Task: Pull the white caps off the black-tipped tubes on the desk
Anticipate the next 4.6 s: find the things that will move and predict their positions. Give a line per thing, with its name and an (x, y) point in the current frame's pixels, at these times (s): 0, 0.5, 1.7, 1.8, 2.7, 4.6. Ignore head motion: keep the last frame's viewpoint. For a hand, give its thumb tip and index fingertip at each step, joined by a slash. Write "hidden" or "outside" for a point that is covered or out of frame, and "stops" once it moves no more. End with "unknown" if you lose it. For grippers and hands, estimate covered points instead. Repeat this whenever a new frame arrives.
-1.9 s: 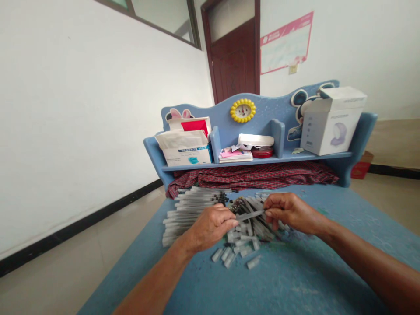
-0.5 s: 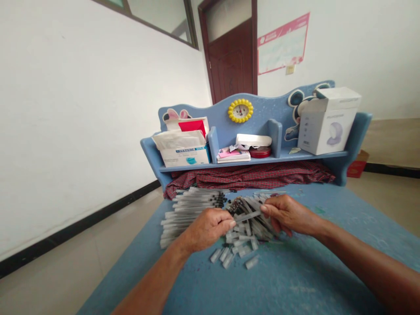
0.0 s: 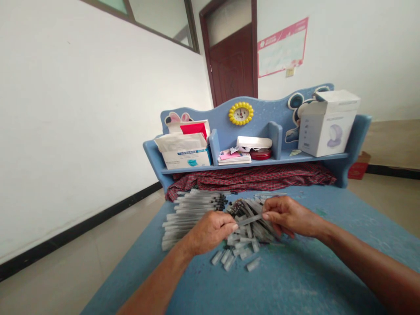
translucent grey pen tube: (249, 220) (248, 220) (232, 213) (220, 209) (233, 213) hidden
left hand: (236, 226)/(231, 239) (237, 227)/(230, 239) (222, 220)/(213, 230) (212, 214)/(204, 224) (226, 222)/(221, 230) (211, 259)/(195, 283)
right hand: (260, 216)/(269, 224) (260, 211)/(270, 224) (272, 198)/(276, 193) (277, 190)/(282, 186) (262, 212)/(260, 209) (333, 241)/(348, 254)

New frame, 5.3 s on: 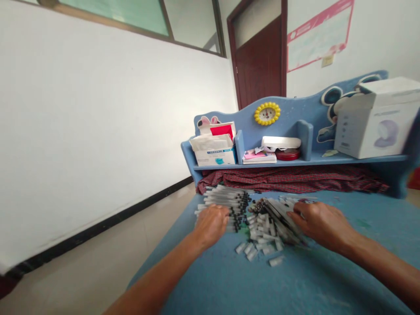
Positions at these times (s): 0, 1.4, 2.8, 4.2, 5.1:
translucent grey pen tube: hidden (285, 202) (279, 213) (282, 216) (246, 195)
left hand: (227, 219)/(226, 223) (272, 209)/(270, 211) (270, 214)/(268, 220) (269, 218)/(262, 228) (241, 198)/(234, 207)
right hand: (293, 211)/(300, 220) (297, 201)/(305, 214) (291, 208)/(299, 220) (296, 213)/(301, 213) (306, 198)/(310, 196)

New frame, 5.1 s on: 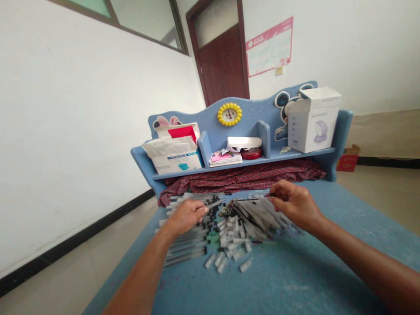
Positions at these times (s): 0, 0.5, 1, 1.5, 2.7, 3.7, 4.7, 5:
translucent grey pen tube: (214, 205) (225, 210) (231, 214) (246, 221) (209, 249) hidden hidden hidden
left hand: (208, 210)/(201, 221) (217, 216)/(212, 227) (222, 219)/(217, 230) (238, 228)/(240, 234) (219, 251)/(207, 266) (173, 262)/(173, 265) (235, 220)/(236, 225) (240, 215)/(241, 219)
right hand: (269, 198)/(272, 196) (258, 218)/(259, 220) (258, 211)/(258, 211) (256, 221)/(260, 226) (290, 217)/(298, 224) (268, 203)/(271, 208) (261, 195)/(265, 211) (262, 199)/(271, 212)

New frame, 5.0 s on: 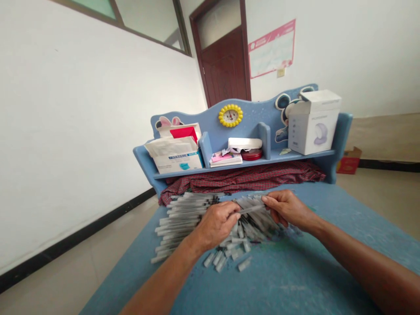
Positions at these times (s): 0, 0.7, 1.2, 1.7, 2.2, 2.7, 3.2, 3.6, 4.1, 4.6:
translucent grey pen tube: (251, 207) (247, 213) (247, 216) (247, 215) (247, 215) (247, 216) (246, 216) (247, 218) stops
left hand: (239, 215)/(240, 219) (235, 218)/(236, 222) (235, 221)/(235, 227) (235, 220)/(235, 227) (235, 220)/(235, 227) (235, 221)/(235, 228) (235, 221)/(235, 228) (236, 223)/(236, 230) (235, 222)/(230, 235) (236, 224)/(231, 237)
right hand: (261, 199)/(270, 213) (255, 206)/(263, 220) (258, 216)/(264, 220) (256, 215)/(261, 216) (255, 208)/(264, 220) (255, 209)/(266, 220) (255, 212)/(261, 219) (256, 215)/(267, 221) (259, 217)/(263, 215) (259, 212)/(261, 206)

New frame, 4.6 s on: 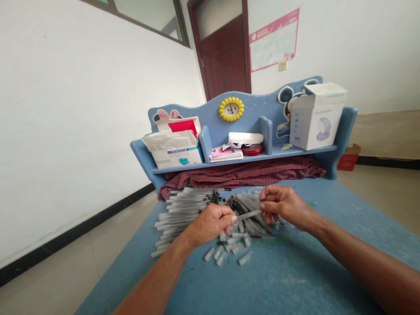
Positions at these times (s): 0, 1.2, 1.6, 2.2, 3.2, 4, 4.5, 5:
translucent grey pen tube: (248, 215) (220, 203) (225, 205) (232, 208) (242, 216) (246, 211) (252, 236) (307, 201)
left hand: (236, 219)/(231, 231) (214, 206)/(209, 213) (219, 209)/(216, 216) (225, 212)/(222, 221) (236, 219)/(234, 227) (237, 215)/(227, 230) (243, 243)/(224, 257) (193, 250)/(177, 276)
right hand: (259, 207)/(262, 201) (276, 185)/(280, 182) (264, 206)/(260, 207) (260, 203)/(259, 207) (253, 212)/(255, 217) (260, 213)/(270, 219) (275, 237)/(287, 244) (324, 217)/(337, 229)

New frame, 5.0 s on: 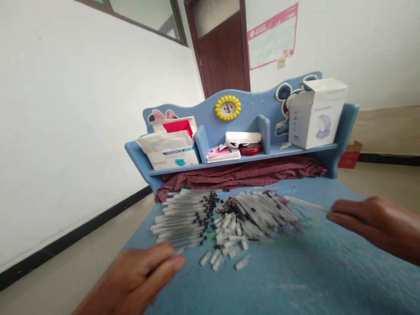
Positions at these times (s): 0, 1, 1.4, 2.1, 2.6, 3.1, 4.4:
left hand: (186, 259)/(170, 287) (190, 238)/(188, 244) (178, 262)/(178, 265) (234, 224)/(236, 227) (238, 221)/(241, 222) (238, 224)/(239, 224) (240, 226)/(241, 226)
right hand: (325, 222)/(339, 234) (269, 202)/(278, 210) (271, 201)/(276, 208) (255, 206)/(264, 222) (257, 213)/(265, 220) (255, 213)/(266, 222) (254, 214)/(260, 220)

